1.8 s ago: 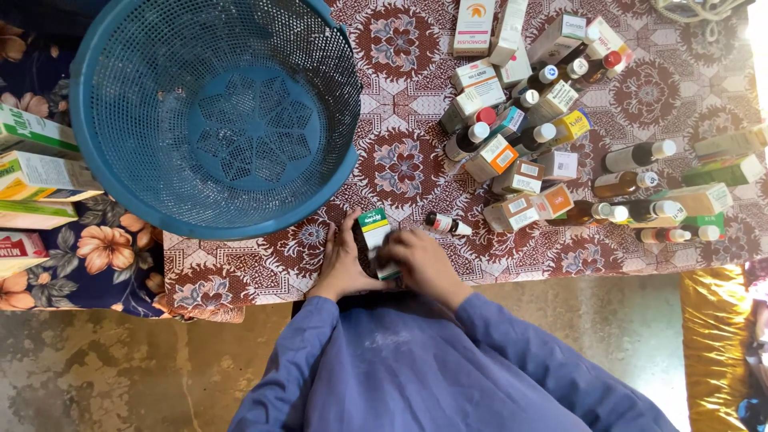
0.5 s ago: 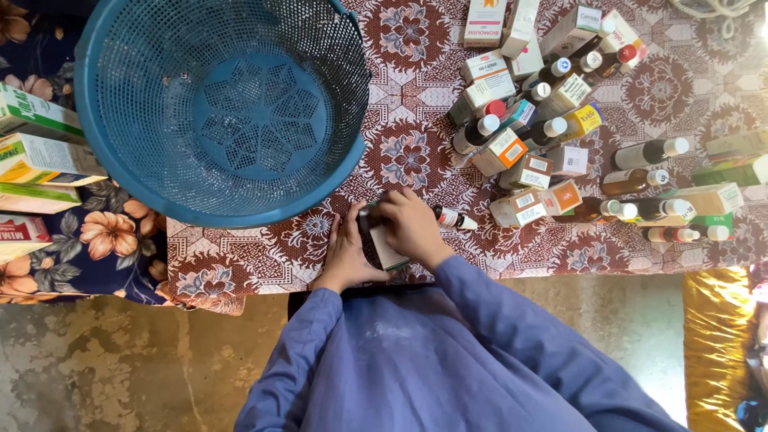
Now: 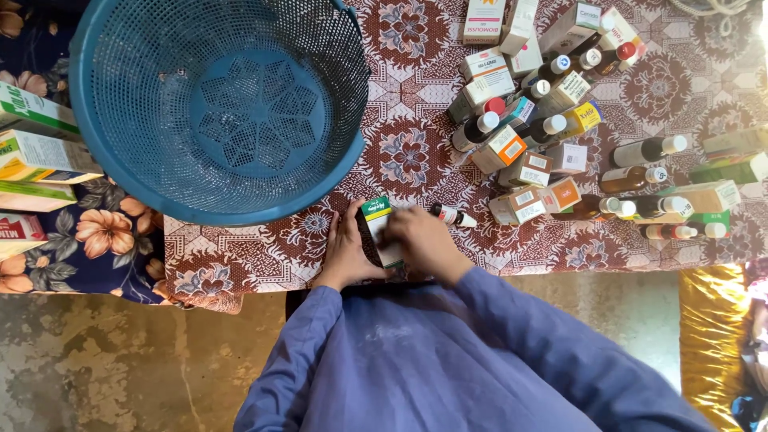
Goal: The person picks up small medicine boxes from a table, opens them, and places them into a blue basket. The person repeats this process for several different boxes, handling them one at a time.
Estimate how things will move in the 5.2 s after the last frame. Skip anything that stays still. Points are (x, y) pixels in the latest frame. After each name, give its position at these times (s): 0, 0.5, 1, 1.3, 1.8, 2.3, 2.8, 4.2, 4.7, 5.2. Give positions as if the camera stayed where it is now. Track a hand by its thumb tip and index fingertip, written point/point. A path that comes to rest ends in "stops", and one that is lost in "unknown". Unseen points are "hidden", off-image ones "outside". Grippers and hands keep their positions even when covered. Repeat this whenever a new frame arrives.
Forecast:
dark brown wiping cloth: (386, 235) (398, 246) (389, 239) (372, 216) (373, 212) (380, 211) (396, 223) (382, 196) (400, 210) (399, 228)
right hand: (399, 247)/(385, 240) (411, 255)/(399, 246) (393, 277)/(384, 265) (376, 226)/(376, 209) (374, 229)/(373, 205) (382, 235)/(376, 220) (394, 240)/(392, 225) (381, 223)/(375, 205) (401, 220)/(398, 205) (405, 243)/(397, 227)

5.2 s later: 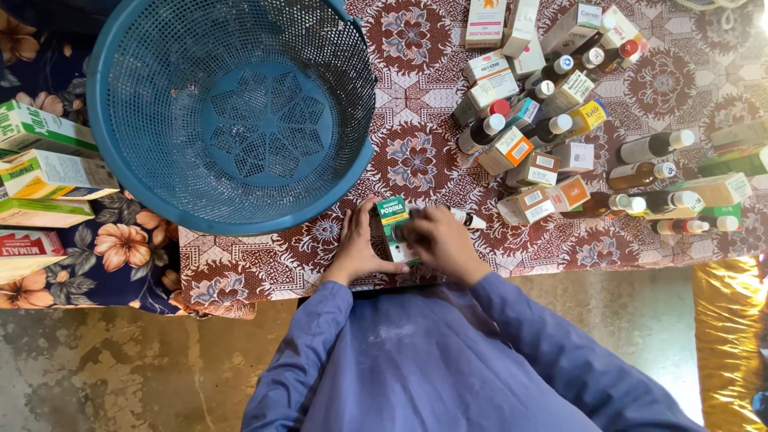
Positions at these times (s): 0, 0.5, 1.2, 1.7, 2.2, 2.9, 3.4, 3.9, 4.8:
green and white medicine box: (394, 230) (394, 230) (392, 229) (393, 227) (392, 227) (395, 231) (398, 241) (394, 242) (415, 201)
dark brown wiping cloth: (408, 229) (417, 253) (402, 223) (406, 244) (409, 252) (436, 252) (441, 234) (420, 240) (454, 190)
left hand: (405, 271)/(374, 196) (406, 271)/(374, 196) (404, 272)/(373, 195) (406, 271)/(374, 194) (404, 271)/(376, 198) (404, 273)/(373, 192) (409, 242)/(378, 209) (403, 245)/(370, 223) (421, 220)/(403, 188)
right hand: (415, 244)/(406, 228) (424, 259)/(412, 246) (405, 232)/(395, 219) (413, 255)/(401, 241) (410, 264)/(400, 253) (440, 259)/(434, 243) (448, 238)/(448, 218) (420, 248)/(418, 229) (450, 191)/(446, 174)

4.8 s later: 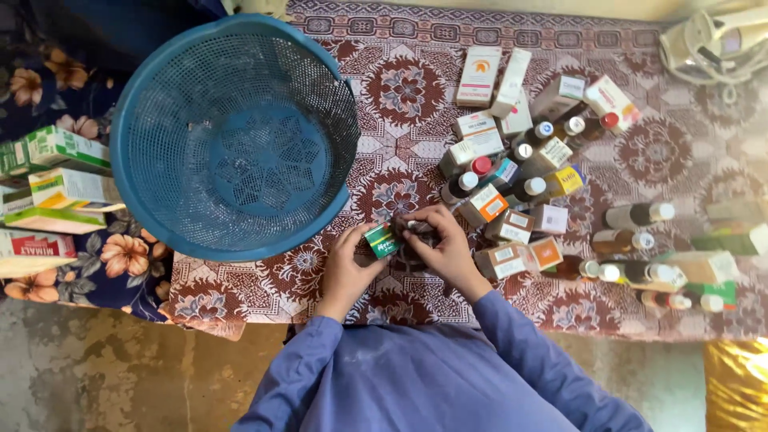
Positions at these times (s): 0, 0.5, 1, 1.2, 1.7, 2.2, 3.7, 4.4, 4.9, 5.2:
green and white medicine box: (382, 241) (385, 245) (389, 241) (391, 248) (374, 247) (371, 260) (385, 252) (375, 252) (373, 260) (377, 254)
dark brown wiping cloth: (413, 236) (403, 238) (408, 255) (411, 242) (428, 245) (404, 253) (385, 275) (405, 244) (406, 238) (382, 274)
left hand: (386, 260)/(372, 227) (392, 262)/(379, 226) (394, 265)/(383, 227) (398, 266)/(386, 232) (383, 260)/(354, 242) (383, 275)/(353, 262) (380, 292)/(367, 250) (388, 292)/(360, 247) (384, 290)/(363, 253) (378, 282)/(354, 243)
right hand: (408, 237)/(406, 220) (399, 246)/(395, 229) (407, 265)/(404, 248) (413, 249)/(409, 231) (432, 237)/(432, 218) (395, 253)/(394, 241) (393, 279)/(385, 267) (402, 240)/(399, 227) (400, 236)/(398, 225) (382, 279)/(373, 263)

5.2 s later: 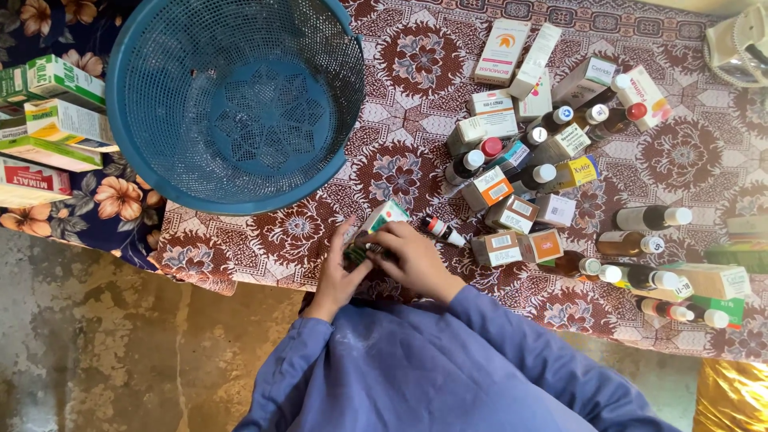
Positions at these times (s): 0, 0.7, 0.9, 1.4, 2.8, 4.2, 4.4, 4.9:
dark brown wiping cloth: (378, 251) (402, 225) (382, 247) (376, 245) (417, 238) (393, 235) (419, 235) (406, 216)
left hand: (374, 259)/(354, 217) (376, 261)/(356, 222) (371, 262)/(359, 220) (371, 252)/(351, 219) (372, 260)/(367, 225) (386, 257)/(374, 223) (382, 254)/(366, 227) (355, 237)/(345, 217)
right hand: (377, 256)/(370, 238) (400, 220)/(399, 206) (378, 250)/(371, 234) (373, 253)/(372, 234) (410, 220)/(415, 208) (391, 246)/(391, 231) (413, 228)/(414, 214) (404, 224)/(404, 210)

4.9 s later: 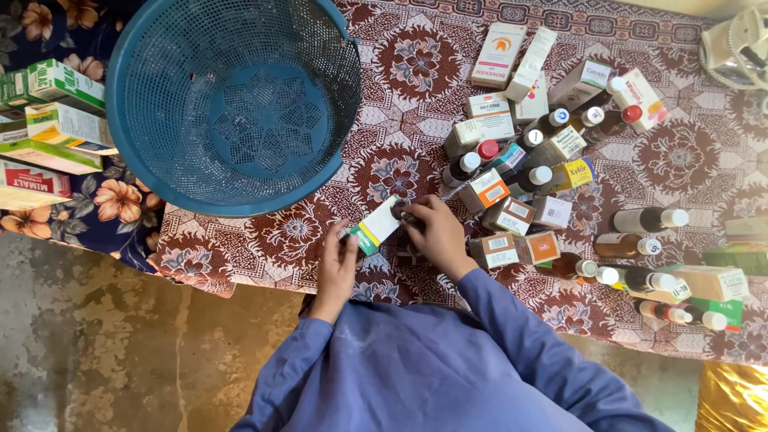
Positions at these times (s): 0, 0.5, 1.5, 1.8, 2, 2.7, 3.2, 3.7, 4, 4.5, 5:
green and white medicine box: (377, 226) (373, 225) (375, 237) (373, 238) (379, 236) (367, 232) (372, 232) (371, 232) (353, 235) (308, 253) (145, 301)
dark brown wiping cloth: (404, 216) (408, 214) (405, 227) (382, 240) (416, 228) (384, 235) (405, 229) (416, 224) (402, 234) (416, 236) (416, 236)
left hand: (354, 237)/(345, 217) (376, 254)/(358, 217) (365, 241)/(361, 226) (359, 236)/(358, 218) (376, 256)/(362, 220) (372, 252)/(354, 217) (380, 252)/(363, 218) (373, 255)/(357, 221) (362, 256)/(344, 220) (327, 273)/(293, 229) (183, 313)/(142, 281)
right hand: (403, 223)/(403, 210) (402, 215)/(403, 202) (399, 223)/(390, 209) (381, 252)/(380, 236) (410, 227)/(413, 220) (384, 243)/(380, 227) (399, 231)/(402, 220) (409, 230)/(412, 209) (386, 248)/(385, 197) (347, 268)/(345, 229) (210, 304)/(204, 263)

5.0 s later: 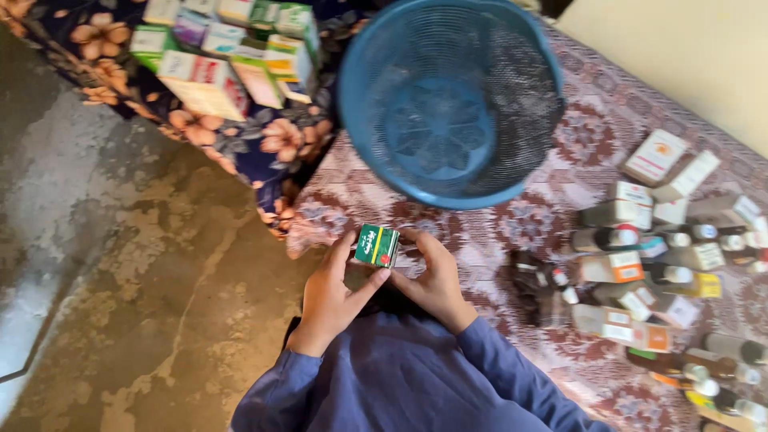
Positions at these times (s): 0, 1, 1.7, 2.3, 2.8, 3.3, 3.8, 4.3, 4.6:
green and white medicine box: (377, 247) (159, 140) outside outside outside outside hidden hidden hidden
left hand: (385, 271)/(353, 228) (190, 171)/(162, 138) outside (177, 36)/(189, 23) (172, 45)/(181, 1) (230, 142)/(253, 96) (345, 327)/(399, 309) (486, 387)/(556, 379) (560, 394)/(632, 380)
right hand: (389, 271)/(403, 234) (207, 182)/(202, 131) outside (191, 51)/(208, 24) (178, 49)/(198, 6) (234, 148)/(266, 107) (345, 331)/(404, 319) (489, 391)/(558, 392) (554, 394)/(630, 393)

